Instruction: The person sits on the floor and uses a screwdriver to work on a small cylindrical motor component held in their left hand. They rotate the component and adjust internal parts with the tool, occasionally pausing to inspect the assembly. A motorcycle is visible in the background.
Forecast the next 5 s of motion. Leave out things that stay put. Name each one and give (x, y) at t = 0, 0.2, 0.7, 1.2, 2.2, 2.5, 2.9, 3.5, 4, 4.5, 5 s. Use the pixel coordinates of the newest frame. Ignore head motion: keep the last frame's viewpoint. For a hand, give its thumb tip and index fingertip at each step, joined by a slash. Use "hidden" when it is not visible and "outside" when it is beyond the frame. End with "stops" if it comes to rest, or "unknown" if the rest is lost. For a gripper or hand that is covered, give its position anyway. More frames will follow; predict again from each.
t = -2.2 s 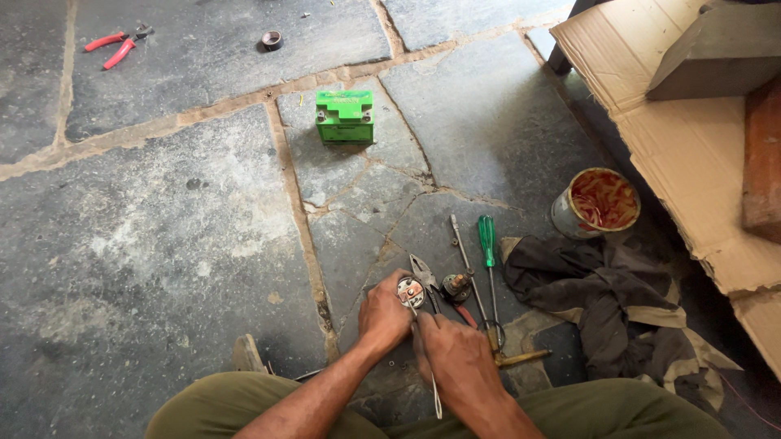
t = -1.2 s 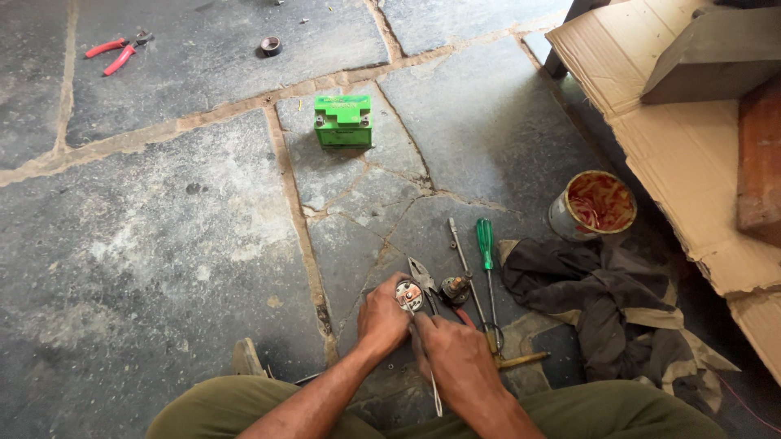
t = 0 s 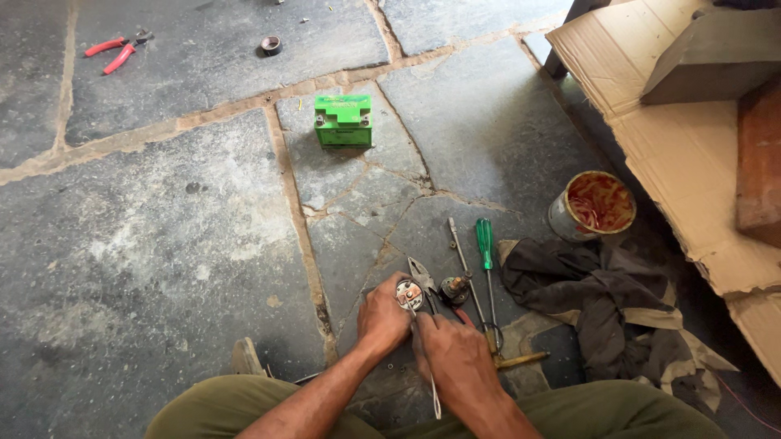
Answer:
small cylindrical motor component: (409, 295) (408, 295) (409, 316) (396, 331) (333, 390) (341, 406) outside outside (322, 398) (336, 364) (344, 352)
thin metal screwdriver: (426, 362) (425, 363) (428, 343) (417, 342) outside outside outside outside outside (371, 434) (381, 429)
left hand: (409, 304)/(409, 282) (409, 302)/(409, 283) (417, 320)/(409, 307) (404, 337)/(398, 301) (307, 370)/(324, 359) (314, 388)/(329, 386) (311, 428)/(333, 418) outside (293, 363)/(324, 353) (312, 333)/(341, 334) (314, 328)/(345, 326)
right hand: (419, 339)/(426, 332) (418, 340)/(424, 335) (418, 337)/(417, 320) (449, 340)/(453, 318) (473, 431)/(479, 408) outside outside outside outside/(384, 427) (366, 424)/(364, 396) (374, 416)/(370, 390)

